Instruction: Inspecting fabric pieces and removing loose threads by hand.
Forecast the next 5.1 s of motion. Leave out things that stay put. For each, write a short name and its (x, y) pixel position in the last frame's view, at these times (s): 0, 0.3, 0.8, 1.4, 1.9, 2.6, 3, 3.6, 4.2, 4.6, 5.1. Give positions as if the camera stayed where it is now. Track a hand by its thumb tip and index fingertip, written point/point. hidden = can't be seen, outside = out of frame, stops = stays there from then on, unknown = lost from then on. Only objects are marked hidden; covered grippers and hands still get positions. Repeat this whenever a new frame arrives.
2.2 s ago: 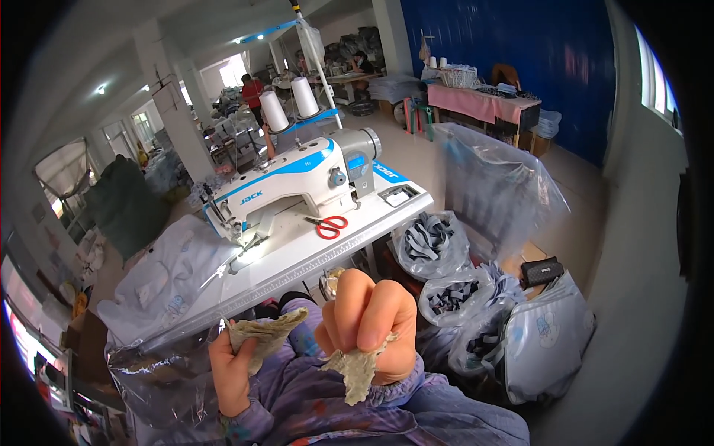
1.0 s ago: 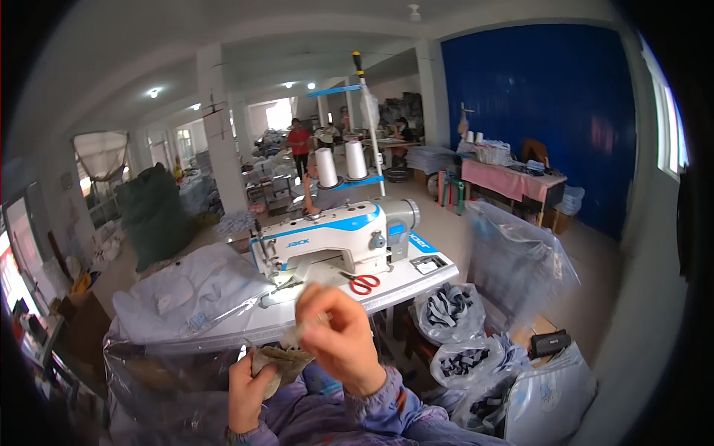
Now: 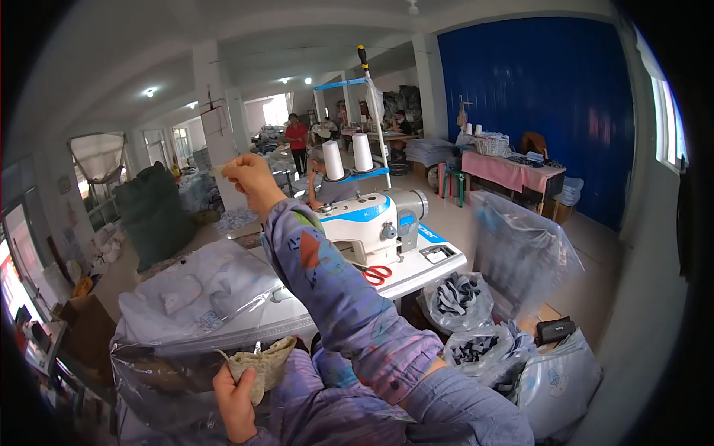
folded greenish flatbread: (262, 366) (259, 366) (266, 366) (269, 365) (282, 361) (290, 360) (289, 363) (289, 364) (289, 363) (281, 360) (276, 372)
ragged greenish flatbread piece: (219, 171) (216, 167) (226, 163) (421, 404) (441, 408) (453, 397) hidden hidden hidden hidden hidden
left hand: (250, 371)/(247, 355) (247, 371)/(243, 354) (252, 371)/(248, 352) (260, 372)/(259, 356) (268, 368)/(266, 351) (278, 367)/(277, 353) (278, 368)/(278, 360) (274, 371)/(276, 362) (277, 371)/(276, 360) (278, 368)/(277, 354) (277, 374)/(277, 363)
right hand: (221, 171)/(227, 167) (220, 169)/(225, 168) (227, 165)/(232, 164) (446, 388)/(437, 382) (466, 393)/(460, 388) (476, 380)/(469, 372) (479, 429)/(472, 430) (471, 444)/(472, 442) (461, 417)/(467, 414) (334, 337)/(330, 328) (304, 359)/(296, 348)

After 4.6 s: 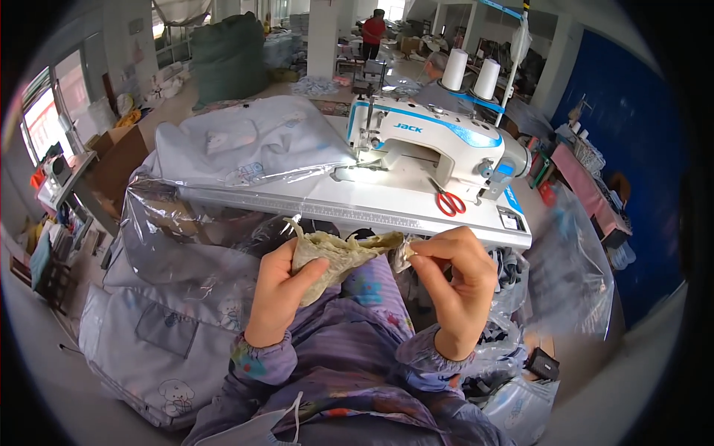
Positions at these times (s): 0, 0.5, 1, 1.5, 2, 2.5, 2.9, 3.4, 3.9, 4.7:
folded greenish flatbread: (335, 258) (320, 269) (313, 269) (316, 277) (332, 270) (287, 252) (290, 255) (303, 257) (286, 235) (280, 241)
greenish flatbread piece: hidden hidden hidden hidden hidden (529, 273) (453, 326) (374, 420) (326, 423) hidden
left hand: (322, 263)/(329, 245) (317, 269)/(322, 256) (311, 268)/(317, 257) (299, 265)/(307, 252) (288, 261)/(295, 241) (270, 251)/(274, 232) (270, 251)/(274, 233) (282, 258)/(286, 242) (263, 230)/(275, 210) (256, 229)/(283, 209)
right hand: (419, 263)/(422, 250) (364, 269)/(363, 252) (350, 276)/(353, 265) (358, 279)/(360, 266) (473, 254)/(461, 251) (553, 267)/(549, 261) (460, 317)/(482, 296) outside (355, 417)/(350, 418) outside

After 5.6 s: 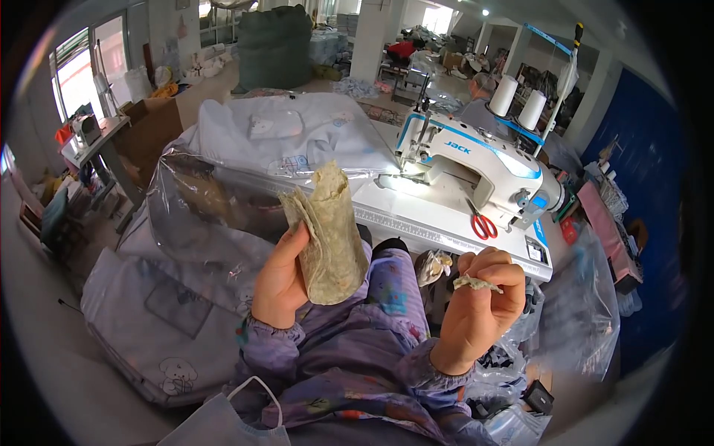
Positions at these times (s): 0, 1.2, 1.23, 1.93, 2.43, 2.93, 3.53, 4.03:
greenish flatbread piece: (477, 284) (486, 260) (485, 260) (449, 225) (438, 240) (430, 249) (469, 433) (468, 434)
left hand: (296, 224)/(316, 209) (292, 226)/(315, 213) (292, 225)/(315, 213) (293, 238)/(311, 219) (291, 230)/(312, 217) stops
right hand: (470, 283)/(480, 279) (480, 265)/(487, 258) (480, 264)/(487, 258) (451, 239)/(461, 226) (438, 248)/(448, 238) (432, 255)/(441, 245) (486, 432)/(483, 426) outside

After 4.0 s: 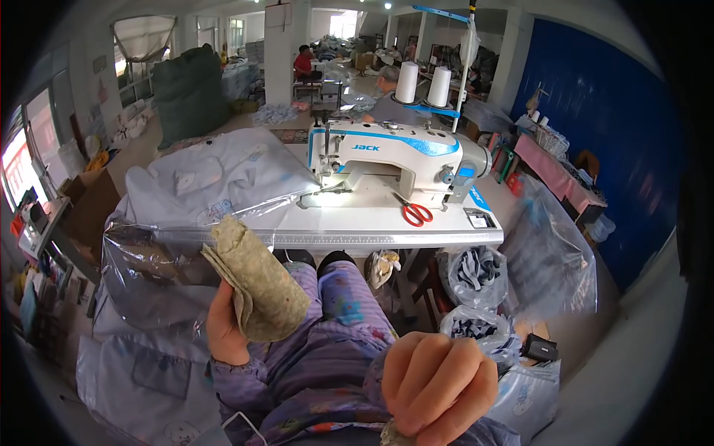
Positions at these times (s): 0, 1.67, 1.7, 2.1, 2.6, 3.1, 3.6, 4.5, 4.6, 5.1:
folded greenish flatbread: (258, 282) (264, 283) (264, 283) (268, 285) (287, 296) (285, 302) (284, 286) (267, 286) (267, 288) (270, 292)
broad greenish flatbread piece: hidden hidden hidden hidden hidden hidden hidden (324, 273) (324, 276) (345, 249)
left hand: (222, 279)/(236, 259) (226, 280)/(242, 260) (226, 280)/(241, 260) (246, 283)/(251, 262) (267, 297)/(274, 276) (283, 304)/(289, 285) (279, 289)/(287, 269) (266, 290)/(269, 275) (266, 291)/(266, 278) (267, 297)/(269, 285)
right hand: outside/(427, 444) outside outside/(422, 442) (391, 368)/(407, 354) (335, 279)/(333, 251) (323, 297)/(316, 278) (320, 267)/(321, 265) (327, 277)/(323, 265) (328, 276)/(325, 266) (353, 241)/(353, 237)

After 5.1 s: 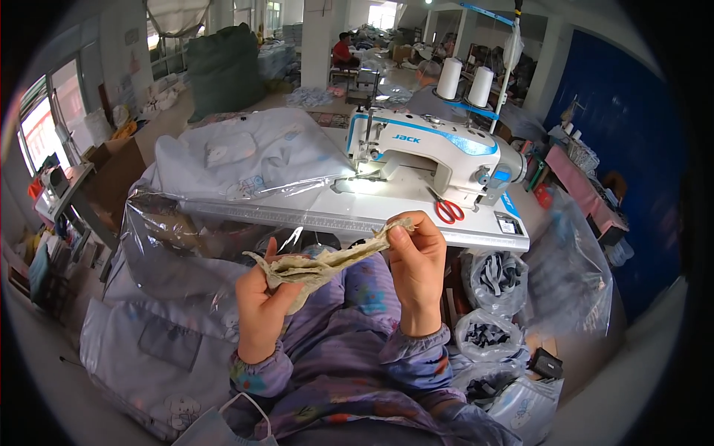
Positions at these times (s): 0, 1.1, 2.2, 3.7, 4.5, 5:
folded greenish flatbread: (303, 272) (294, 266) (297, 268) (302, 271) (309, 253) (305, 259)
broad greenish flatbread piece: (385, 236) (458, 378) hidden hidden hidden hidden
left hand: (299, 277)/(302, 265) (279, 270)/(281, 249) (282, 269)/(285, 255) (291, 270)/(295, 255) (306, 268)/(305, 258) (301, 265)/(303, 255)
right hand: (395, 230)/(395, 225) (473, 381)/(474, 359) outside outside (338, 272)/(333, 254) (322, 269)/(313, 251)

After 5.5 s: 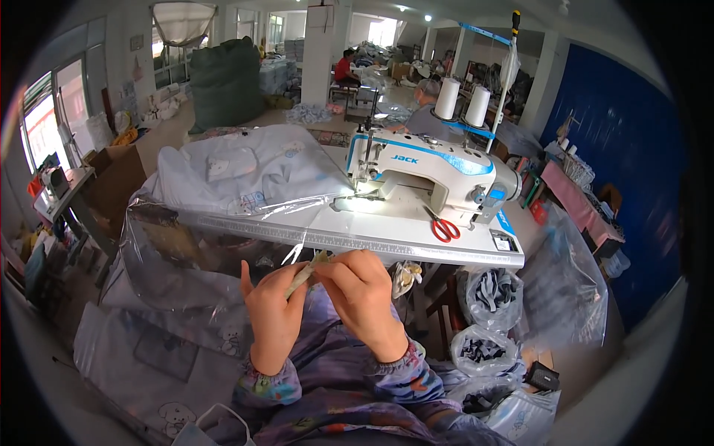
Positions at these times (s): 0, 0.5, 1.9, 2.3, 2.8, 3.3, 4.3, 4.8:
thin greenish flatbread strip: hidden hidden hidden (357, 240) (384, 236) (399, 222) (476, 219) (475, 223)
left hand: (303, 279)/(306, 269) (306, 279)/(305, 271) (298, 276)/(302, 269) (295, 275)/(299, 267) (296, 276)/(297, 265) stops
right hand: (322, 278)/(321, 269) (346, 263)/(355, 254) (357, 257)/(361, 250) (366, 249)/(370, 243) (392, 245)/(397, 237) (404, 233)/(407, 226) (465, 222)/(480, 217) (477, 230)/(488, 224)

